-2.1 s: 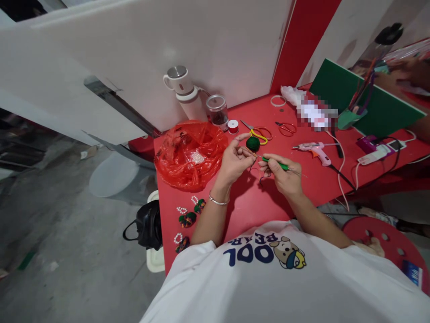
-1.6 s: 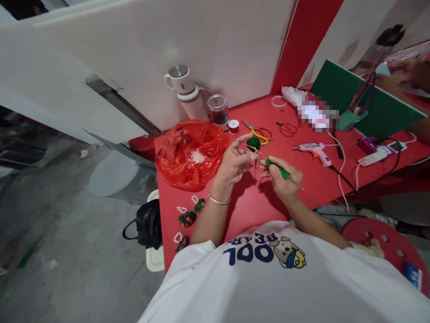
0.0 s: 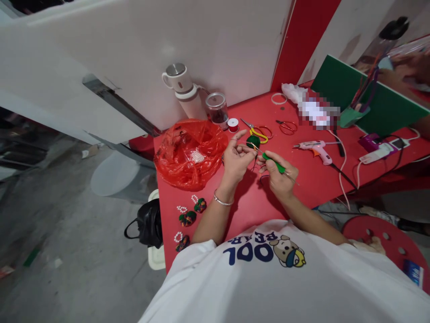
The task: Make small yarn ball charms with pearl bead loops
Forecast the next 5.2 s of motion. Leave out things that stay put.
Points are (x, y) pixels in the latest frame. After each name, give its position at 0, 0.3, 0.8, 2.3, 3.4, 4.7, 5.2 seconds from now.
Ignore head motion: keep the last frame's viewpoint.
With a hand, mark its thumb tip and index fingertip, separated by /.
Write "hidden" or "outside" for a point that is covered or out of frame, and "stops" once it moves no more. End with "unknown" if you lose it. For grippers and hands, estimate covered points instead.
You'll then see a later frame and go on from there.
green-handled crochet hook: (274, 164) (278, 164) (287, 167) (285, 164) (283, 164) (286, 168) (289, 167)
small crochet piece with green yarn: (257, 159) (254, 162) (251, 165) (251, 162) (257, 163) (252, 163) (252, 167)
left hand: (257, 152)/(248, 130) (255, 159)/(256, 140) (251, 165)/(257, 152) (252, 163)/(257, 147) (258, 163)/(261, 147) (252, 165)/(259, 149) (248, 167)/(258, 156)
right hand: (267, 161)/(264, 153) (271, 163)/(267, 156) (280, 169)/(276, 165) (275, 165)/(272, 161) (280, 164)/(271, 159) (277, 171)/(273, 167) (281, 167)/(277, 164)

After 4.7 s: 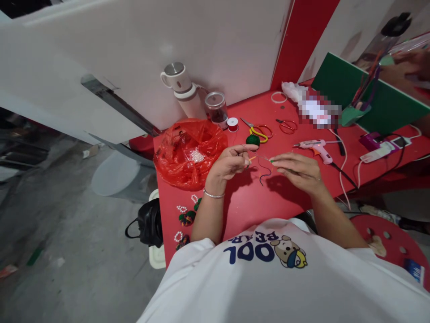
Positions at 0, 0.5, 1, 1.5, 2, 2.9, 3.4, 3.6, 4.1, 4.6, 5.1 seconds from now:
green-handled crochet hook: (285, 168) (288, 167) (285, 168) (284, 168) (281, 166) (276, 166) (279, 169) (281, 172) (283, 173) (278, 178) (280, 174)
small crochet piece with green yarn: (251, 162) (251, 167) (255, 163) (256, 161) (258, 159) (260, 158) (255, 162) (253, 163) stops
left hand: (250, 164)/(258, 149) (246, 167)/(257, 155) (253, 167)/(259, 150) (258, 162)/(259, 147) (259, 159)/(258, 144) (262, 154)/(256, 134) (257, 160)/(259, 140) (256, 163)/(260, 147) (250, 168)/(260, 155) stops
right hand: (276, 170)/(272, 167) (280, 166)/(276, 163) (275, 169)/(270, 166) (274, 168)/(270, 165) (272, 165)/(269, 159) (268, 165)/(267, 157) (270, 170)/(269, 164) (273, 173)/(270, 168) (274, 173)/(271, 171) (269, 180)/(263, 180) (272, 176)/(268, 172)

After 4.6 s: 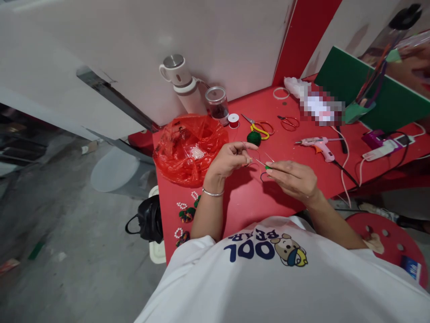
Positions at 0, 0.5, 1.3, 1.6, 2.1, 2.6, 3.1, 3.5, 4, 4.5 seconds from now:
green-handled crochet hook: (279, 175) (282, 171) (280, 171) (285, 169) (287, 161) (287, 160) (287, 159) (285, 158) stops
left hand: (252, 162)/(257, 150) (249, 163)/(258, 152) (250, 161)/(258, 151) (248, 163)/(258, 152) (255, 161)/(261, 149) (259, 160)/(261, 153) stops
right hand: (271, 178)/(265, 177) (274, 173)/(270, 169) (271, 174)/(266, 170) (277, 168)/(274, 165) (281, 158)/(278, 153) (283, 155)/(279, 154) (284, 154)/(279, 153) (282, 154)/(277, 152) (275, 158)/(274, 153) (276, 158)/(275, 153)

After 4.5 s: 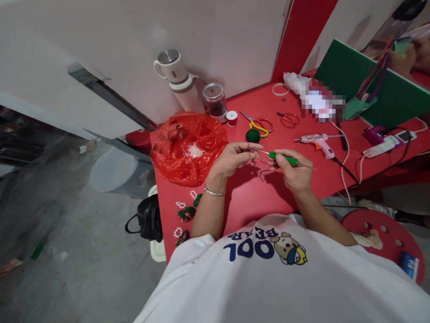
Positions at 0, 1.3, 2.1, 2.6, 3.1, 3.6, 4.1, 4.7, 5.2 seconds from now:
green-handled crochet hook: (284, 159) (281, 156) (278, 152) (276, 157) (279, 155) (282, 156) (281, 155) (278, 155) (276, 156)
small crochet piece with green yarn: (255, 157) (258, 158) (260, 149) (258, 146) (256, 144) (254, 143) (256, 143) (257, 145) (259, 152)
left hand: (257, 156)/(262, 148) (260, 149)/(264, 147) (261, 146)/(259, 138) (260, 146)/(255, 136) (259, 142)/(253, 138) (257, 139)/(249, 135) (257, 141)/(252, 137) (257, 144)/(253, 138) (259, 147)/(255, 130)
right hand: (275, 156)/(274, 151) (275, 154)/(272, 150) (275, 147)/(270, 146) (269, 153)/(266, 148) (272, 150)/(269, 146) (276, 150)/(271, 148) (274, 149)/(270, 148) (270, 150)/(267, 147) (268, 152)/(264, 148)

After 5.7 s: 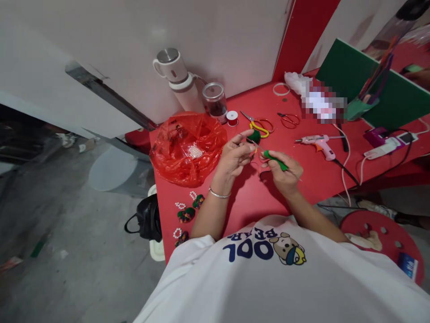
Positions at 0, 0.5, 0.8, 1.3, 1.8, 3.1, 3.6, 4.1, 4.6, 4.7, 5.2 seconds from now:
green-handled crochet hook: (275, 161) (279, 167) (285, 166) (281, 157) (279, 160) (277, 169) (276, 166) (277, 164) (275, 166) (276, 166) (279, 170)
small crochet piece with green yarn: (257, 153) (251, 156) (250, 159) (260, 153) (257, 153) (251, 159) (258, 156) (258, 156) (259, 155) (257, 156) (253, 159)
left hand: (258, 148)/(255, 132) (254, 154)/(255, 141) (254, 156)/(256, 145) (260, 147)/(257, 131) (258, 148)/(257, 131) (252, 157)/(257, 141) (260, 153)/(257, 130) (261, 154)/(258, 130) (261, 150)/(258, 129) (259, 151)/(259, 131) (255, 156)/(257, 138)
right hand: (268, 161)/(266, 153) (269, 169)/(265, 164) (274, 167)/(272, 164) (274, 155)/(270, 148) (272, 161)/(270, 152) (269, 173)/(264, 168) (267, 165)/(265, 158) (266, 165)/(267, 156) (263, 169)/(270, 157) (265, 170)/(270, 157) (270, 174)/(264, 169)

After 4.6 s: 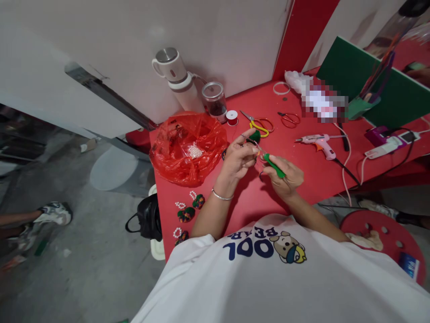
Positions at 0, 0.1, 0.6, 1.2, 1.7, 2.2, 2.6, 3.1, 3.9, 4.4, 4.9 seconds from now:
green-handled crochet hook: (274, 166) (275, 166) (278, 169) (280, 171) (285, 162) (283, 158) (274, 157) (283, 157) (276, 169) (280, 167) (275, 164)
left hand: (260, 149)/(258, 128) (258, 150)/(258, 130) (254, 155)/(256, 138) (256, 156)/(260, 140) (262, 152)/(259, 136) (263, 149)/(253, 125) (259, 140)/(242, 122) (260, 149)/(254, 130) (257, 153)/(255, 136) (257, 154)/(256, 139) (264, 153)/(260, 134)
right hand: (262, 169)/(269, 156) (264, 169)/(269, 157) (269, 173)/(263, 168) (272, 173)/(267, 167) (276, 160)/(275, 154) (280, 155)/(275, 151) (274, 154)/(268, 149) (277, 154)/(274, 149) (266, 172)/(263, 167) (270, 169)/(268, 165) (265, 165)/(262, 158)

